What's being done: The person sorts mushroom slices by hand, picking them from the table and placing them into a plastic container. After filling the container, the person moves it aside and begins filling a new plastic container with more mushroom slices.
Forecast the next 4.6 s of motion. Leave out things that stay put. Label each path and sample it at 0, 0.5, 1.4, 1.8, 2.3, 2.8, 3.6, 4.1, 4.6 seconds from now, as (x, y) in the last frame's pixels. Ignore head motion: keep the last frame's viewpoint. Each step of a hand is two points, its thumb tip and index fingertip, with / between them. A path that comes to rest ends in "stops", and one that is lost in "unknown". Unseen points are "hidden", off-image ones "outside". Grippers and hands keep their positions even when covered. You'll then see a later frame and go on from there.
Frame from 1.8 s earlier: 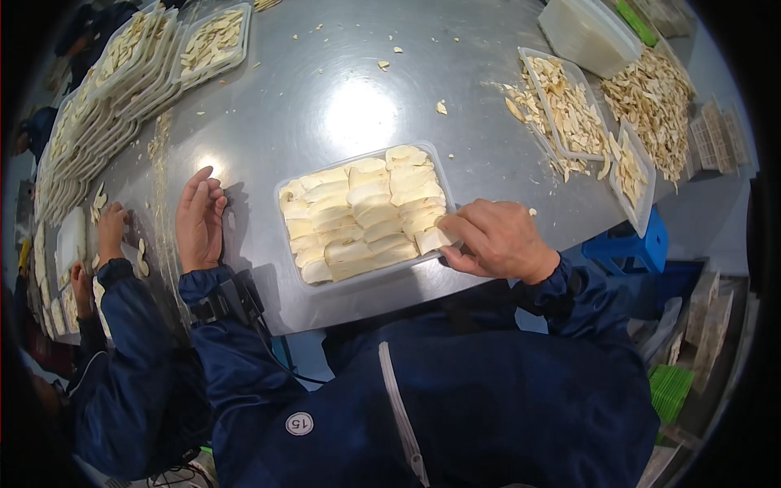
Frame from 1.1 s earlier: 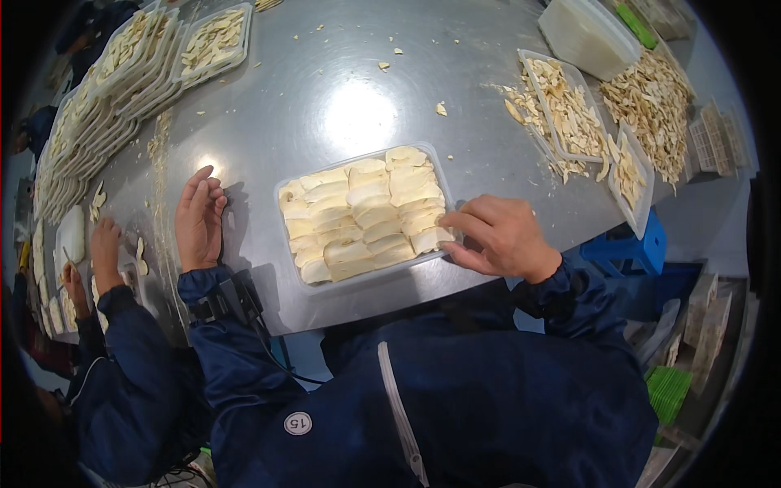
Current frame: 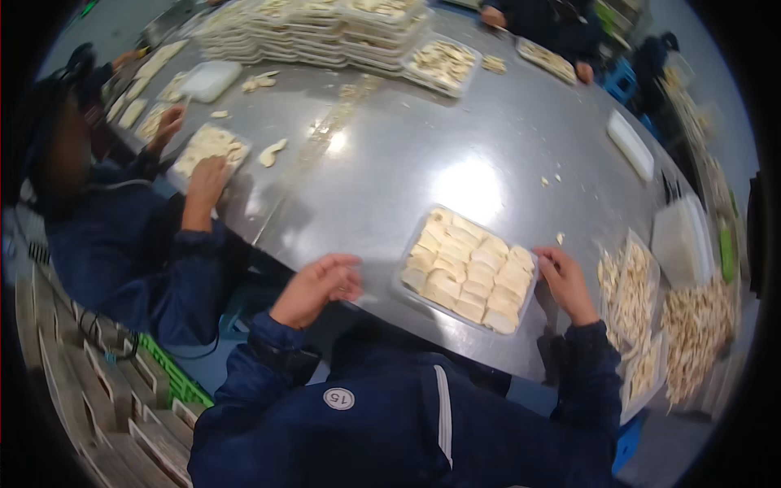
clear plastic container of neatly layered mushroom slices: (470, 268) (454, 257) (381, 182) (369, 162) (342, 127) (317, 117) (301, 107) stops
left hand: (347, 267)/(358, 260) (377, 262)/(384, 252) (303, 204)/(306, 190) (316, 227)/(318, 207) (317, 229)/(321, 211) (319, 233)/(326, 220) (316, 234)/(320, 221) (312, 131)/(320, 93) outside
right hand: (544, 259)/(536, 255) (529, 254)/(520, 254) (453, 187)/(450, 195) (438, 165)/(437, 171) (406, 129)/(405, 137) (375, 113)/(375, 120) (379, 97)/(385, 91) (408, 24)/(407, 14) (645, 24)/(632, 20)

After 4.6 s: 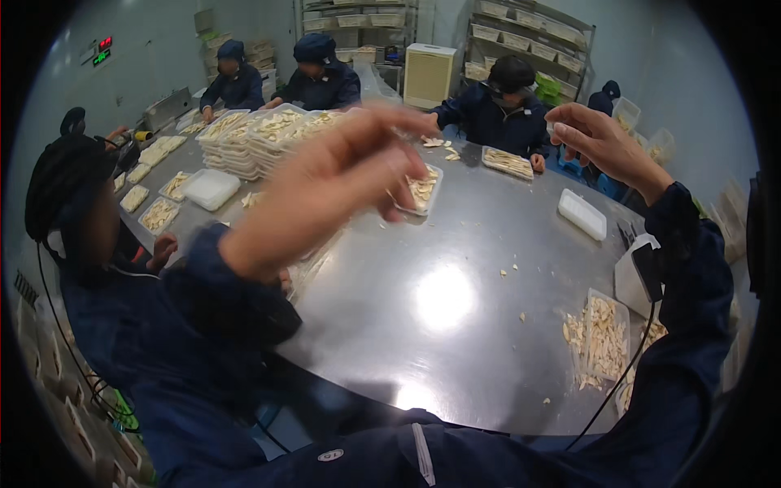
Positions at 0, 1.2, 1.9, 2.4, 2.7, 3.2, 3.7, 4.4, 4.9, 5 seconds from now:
left hand: (411, 174)/(431, 142) outside (523, 487)/outside (517, 487)/outside unknown
right hand: (548, 120)/(541, 115) outside outside outside outside outside outside unknown

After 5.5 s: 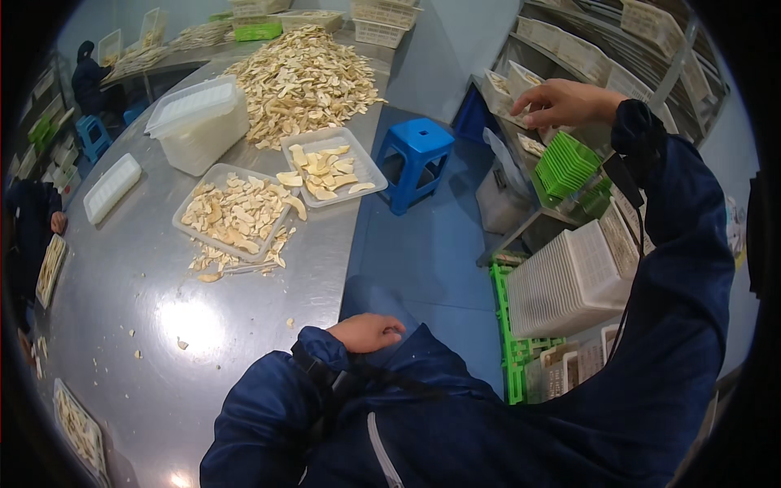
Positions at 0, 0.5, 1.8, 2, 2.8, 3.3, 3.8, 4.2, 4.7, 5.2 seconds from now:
left hand: (400, 337)/(401, 327) (400, 337)/(403, 327) (227, 294)/(244, 280) (292, 346)/(300, 336) (288, 313)/(299, 307) (288, 355)/(296, 349) (286, 362)/(296, 356) stops
right hand: (528, 122)/(518, 116) (504, 116)/(494, 113) (444, 121)/(428, 115) (466, 204)/(450, 197) (499, 180)/(481, 164) (503, 232)/(486, 218) (493, 245)/(474, 233) (496, 249)/(474, 237) (495, 254)/(475, 240) (497, 256)/(476, 241)

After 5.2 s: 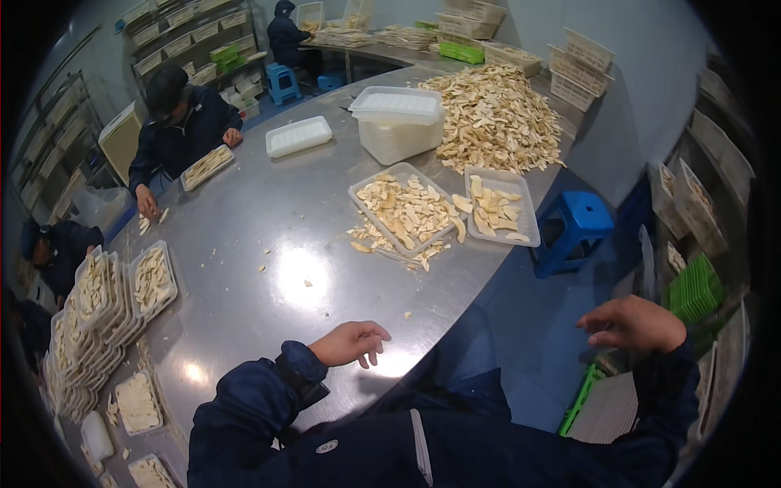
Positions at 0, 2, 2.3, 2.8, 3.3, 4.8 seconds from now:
left hand: (380, 338)/(389, 341) (379, 339)/(388, 341) (380, 339)/(388, 340) (366, 386)/(368, 348) (371, 395)/(370, 354) (354, 430)/(345, 399)
right hand: (592, 344)/(584, 324) (576, 351)/(567, 336) (564, 352)/(555, 336) (517, 360)/(503, 333) (461, 351)/(440, 323) unknown

